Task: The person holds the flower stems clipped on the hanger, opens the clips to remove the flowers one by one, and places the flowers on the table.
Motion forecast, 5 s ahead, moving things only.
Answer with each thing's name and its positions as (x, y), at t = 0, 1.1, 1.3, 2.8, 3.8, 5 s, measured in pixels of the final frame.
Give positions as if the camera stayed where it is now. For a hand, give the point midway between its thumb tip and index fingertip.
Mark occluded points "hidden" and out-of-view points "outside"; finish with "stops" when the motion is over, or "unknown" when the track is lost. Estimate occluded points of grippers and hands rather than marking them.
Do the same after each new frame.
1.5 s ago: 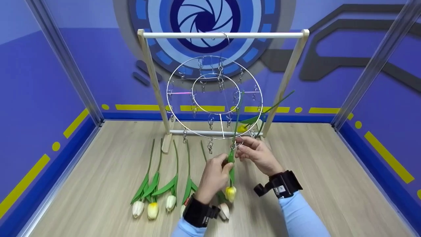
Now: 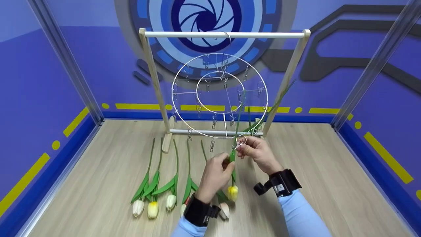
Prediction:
right hand: (240, 147) (242, 146) (242, 146) (242, 145) (245, 144) (271, 154)

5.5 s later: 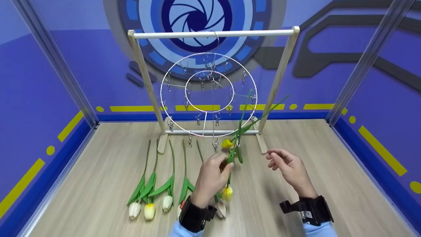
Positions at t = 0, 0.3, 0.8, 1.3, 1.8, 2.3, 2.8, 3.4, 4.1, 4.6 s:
pale yellow tulip: (232, 155) (234, 158) (242, 164) (244, 172) (245, 176) (243, 178) (242, 178) (251, 173) (250, 174) (244, 176)
left hand: (235, 167) (238, 169) (243, 176) (246, 183) (248, 186) (246, 187) (245, 186) (254, 182) (254, 182) (247, 185)

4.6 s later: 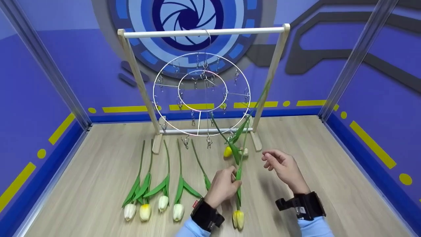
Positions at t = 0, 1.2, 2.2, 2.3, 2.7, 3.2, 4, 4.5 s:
pale yellow tulip: (239, 174) (223, 175) (228, 176) (228, 175) (226, 175) stops
pale pink tulip: (232, 146) (232, 146) (232, 146) (232, 146) (232, 146) (232, 146) (182, 154) (187, 159)
left hand: (242, 182) (226, 179) (230, 181) (229, 180) (226, 178) (215, 172) (191, 145) (200, 149)
right hand: (266, 156) (254, 165) (254, 165) (254, 165) (253, 167) (250, 167) (229, 161) (218, 159)

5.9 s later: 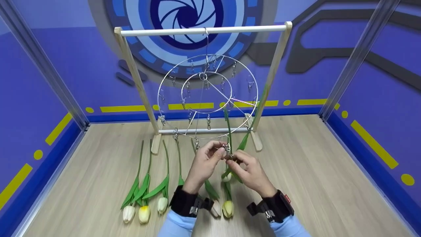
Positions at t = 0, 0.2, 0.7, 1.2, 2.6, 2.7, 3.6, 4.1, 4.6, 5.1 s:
pale pink tulip: (231, 157) (230, 157) (232, 155) (230, 155) (231, 156) (231, 156) (234, 157) (240, 154) (254, 150) (265, 149)
round metal clip hanger: (208, 95) (204, 95) (202, 96) (204, 94) (197, 96) (197, 96) (197, 95) (203, 93) stops
left hand: (228, 149) (227, 149) (225, 146) (224, 147) (220, 150) (220, 150) (219, 149) stops
right hand: (229, 162) (230, 164) (233, 161) (232, 162) (233, 162) (233, 162) (236, 162) (242, 160) (254, 154) (264, 153)

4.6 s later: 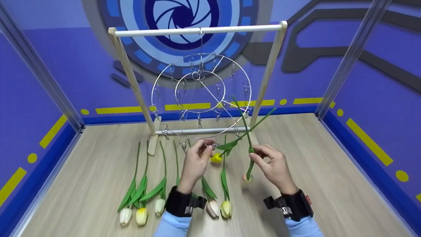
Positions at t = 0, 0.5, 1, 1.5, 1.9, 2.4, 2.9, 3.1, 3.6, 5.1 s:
pale pink tulip: (251, 150) (263, 149) (268, 149) (260, 158) (252, 167) (247, 172) (246, 172) (246, 173) (249, 175) (251, 171)
left hand: (216, 146) (215, 147) (215, 146) (214, 146) (214, 146) (213, 145) (216, 148) (216, 150) (214, 158) (236, 147)
right hand: (252, 154) (261, 152) (265, 153) (260, 162) (252, 172) (248, 175) (247, 176) (248, 176) (250, 178) (248, 147)

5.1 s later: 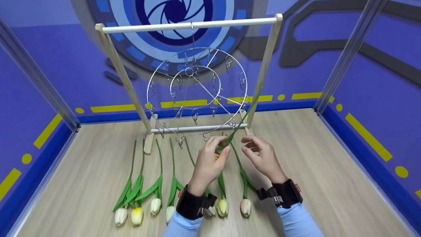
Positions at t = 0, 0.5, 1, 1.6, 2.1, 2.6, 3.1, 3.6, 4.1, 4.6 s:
bright yellow tulip: (231, 137) (231, 137) (223, 138) (222, 144) (223, 149) (224, 150) (225, 151) (226, 150) stops
left hand: (231, 145) (228, 142) (222, 137) (219, 138) (221, 140) (221, 141) stops
right hand: (244, 145) (240, 139) (235, 144) (226, 152) (222, 158) (222, 158) (226, 160) (227, 160) (228, 157) (230, 156)

